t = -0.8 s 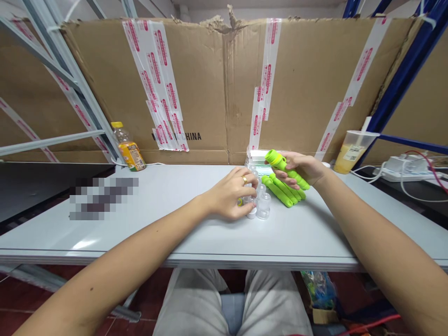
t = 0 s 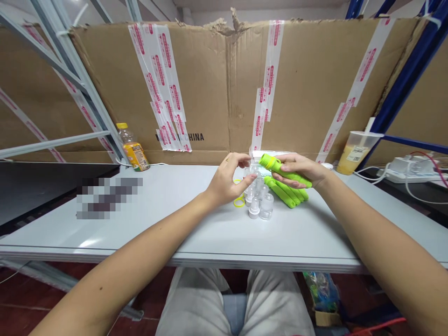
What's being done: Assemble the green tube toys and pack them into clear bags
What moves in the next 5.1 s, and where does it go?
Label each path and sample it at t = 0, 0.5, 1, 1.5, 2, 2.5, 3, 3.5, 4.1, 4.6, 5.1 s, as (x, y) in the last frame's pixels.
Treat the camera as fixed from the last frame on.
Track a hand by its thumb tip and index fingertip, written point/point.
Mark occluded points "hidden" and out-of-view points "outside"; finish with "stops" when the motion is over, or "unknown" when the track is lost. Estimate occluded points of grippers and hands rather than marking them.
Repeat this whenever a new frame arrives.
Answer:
green tube handle: (284, 171) (275, 181) stops
yellow ring: (270, 162) (257, 175) (259, 175) (259, 177) (256, 174) (257, 175) (256, 175) stops
left hand: (256, 177)/(252, 163) (270, 191)/(257, 171) (260, 179)/(260, 173) (253, 174)/(265, 170) (264, 188)/(261, 170) (260, 181)/(258, 171) (255, 176)/(261, 169) (257, 180)/(262, 171) (258, 185)/(260, 170) (257, 186)/(254, 173) (259, 187)/(255, 171)
right hand: (282, 169)/(269, 167) (269, 180)/(261, 176) (271, 178)/(262, 176) (270, 176)/(262, 174) (270, 175)/(262, 172) (269, 175)/(261, 173) (269, 175)/(262, 174) (268, 176)/(262, 173) (268, 176)/(264, 173) (266, 177)/(267, 177) (268, 177)/(267, 176)

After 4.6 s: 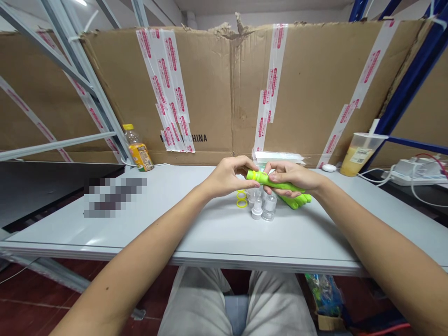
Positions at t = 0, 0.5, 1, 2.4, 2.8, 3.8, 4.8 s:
green tube handle: (278, 182) (278, 182) (279, 179) (280, 183) (287, 167) (315, 182) (314, 186)
yellow ring: (255, 175) (256, 174) (255, 170) (253, 177) (243, 154) (230, 196) (242, 213)
left hand: (260, 187)/(258, 173) (262, 188)/(258, 172) (263, 182)/(260, 166) (254, 175)/(250, 172) (247, 163)/(241, 162) (228, 195)/(229, 193) (240, 208)/(240, 208)
right hand: (269, 178)/(270, 177) (271, 178)/(270, 177) (271, 173)/(272, 174) (274, 178)/(272, 178) (281, 162)/(277, 160) (303, 180)/(305, 173) (301, 183)/(302, 173)

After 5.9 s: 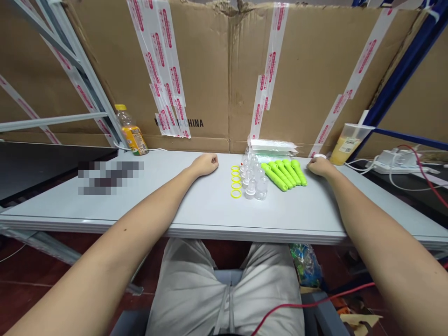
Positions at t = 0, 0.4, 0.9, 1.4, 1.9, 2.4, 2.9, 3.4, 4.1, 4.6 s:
green tube handle: (299, 173) (299, 173) (299, 173) (299, 173) (299, 173) (299, 173) (299, 173) (301, 173) (306, 175) (307, 161)
left hand: (217, 166)/(217, 166) (217, 167)/(217, 166) (217, 168)/(218, 166) (218, 168)/(218, 166) (218, 168)/(218, 167) (218, 169)/(219, 167) (221, 170)/(222, 168) (221, 170)/(222, 168) (231, 174)/(225, 174) (233, 196)/(225, 192)
right hand: (308, 168)/(309, 168) (306, 168)/(305, 169) (304, 168)/(303, 169) (303, 169)/(302, 169) (303, 169)/(302, 169) (302, 167)/(302, 168) (296, 162)/(299, 164) (295, 163)/(298, 165) (299, 164)/(304, 167) (302, 150)/(304, 150)

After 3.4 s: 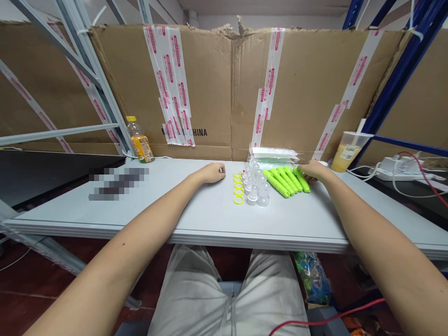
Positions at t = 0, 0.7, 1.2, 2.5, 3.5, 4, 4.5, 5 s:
green tube handle: (302, 180) (307, 182) (308, 168) (265, 166) (264, 164) (262, 158) (265, 157) (268, 159)
yellow ring: (238, 201) (238, 201) (236, 198) (247, 160) (251, 161) (247, 152) (253, 154) (255, 154)
left hand: (224, 176)/(224, 175) (233, 181)/(227, 181) (235, 202)/(227, 198) (253, 155)/(243, 158) (257, 168)/(251, 164) (257, 159)/(245, 160) (254, 165)/(255, 161) (252, 167)/(257, 159)
right hand: (296, 170)/(300, 172) (300, 171)/(305, 174) (303, 157)/(304, 158) (260, 167)/(249, 156) (260, 170)/(253, 159) (256, 163)/(254, 155) (255, 155)/(259, 151) (258, 150)/(263, 149)

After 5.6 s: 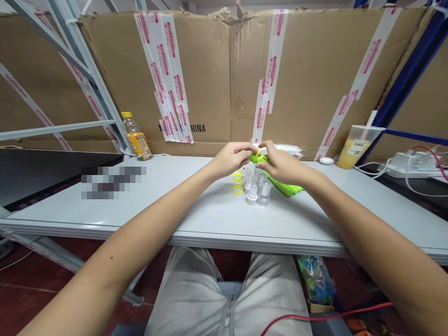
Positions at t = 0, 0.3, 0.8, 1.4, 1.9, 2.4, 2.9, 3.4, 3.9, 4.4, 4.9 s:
green tube handle: (265, 161) (263, 161) (269, 151) (265, 153) (276, 147) (276, 149) (275, 150) (268, 157) stops
yellow ring: (257, 155) (255, 159) (263, 142) (259, 149) (271, 143) (272, 145) (271, 147) (263, 153) stops
left hand: (253, 155)/(259, 157) (246, 153)/(255, 157) (245, 156)/(255, 152) (256, 150)/(269, 145) (260, 181)/(261, 171) (274, 198)/(264, 185) (269, 194)/(265, 182) (259, 157)/(258, 145) (264, 157)/(261, 150) (260, 160)/(263, 150) (255, 161)/(264, 157)
right hand: (257, 164)/(257, 152) (256, 168)/(252, 151) (261, 149)/(264, 145) (255, 159)/(259, 149) (267, 152)/(272, 143) (268, 153)/(270, 144) (267, 155)/(268, 145) (260, 163)/(258, 150) (262, 163)/(260, 151) (264, 161)/(262, 152) (266, 161)/(263, 152)

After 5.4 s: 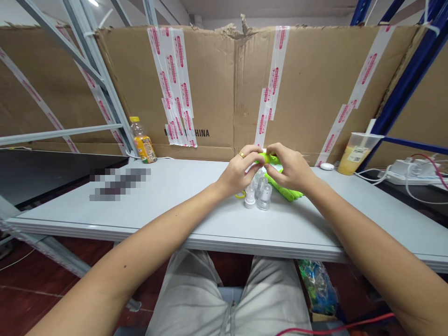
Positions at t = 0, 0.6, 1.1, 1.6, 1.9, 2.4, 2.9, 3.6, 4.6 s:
green tube handle: (272, 160) (273, 162) (275, 159) (280, 156) (277, 159) (273, 165) (282, 154) (279, 158) (267, 154)
yellow ring: (267, 158) (266, 160) (270, 156) (276, 152) (272, 155) (268, 162) (280, 149) (276, 154) (265, 153)
translucent white nozzle: (250, 198) (250, 198) (250, 198) (252, 196) (255, 163) (254, 157) (274, 137) (266, 145) (254, 149)
clear plastic cap: (264, 197) (264, 197) (264, 197) (264, 197) (264, 197) (264, 197) (264, 197) (246, 152) (249, 148)
left hand: (260, 165)/(264, 165) (258, 165)/(261, 171) (254, 165)/(257, 163) (251, 196)/(252, 192) (245, 162)/(243, 158) (252, 158)/(247, 154) (261, 182)/(263, 178) (244, 150)/(236, 147) (250, 152)/(243, 146)
right hand: (268, 167)/(266, 156) (266, 169)/(268, 154) (268, 166)/(271, 154) (272, 162)/(276, 150) (269, 166)/(270, 155) (267, 172)/(264, 161) (272, 157)/(278, 150) (272, 162)/(273, 153) (260, 159)/(258, 147)

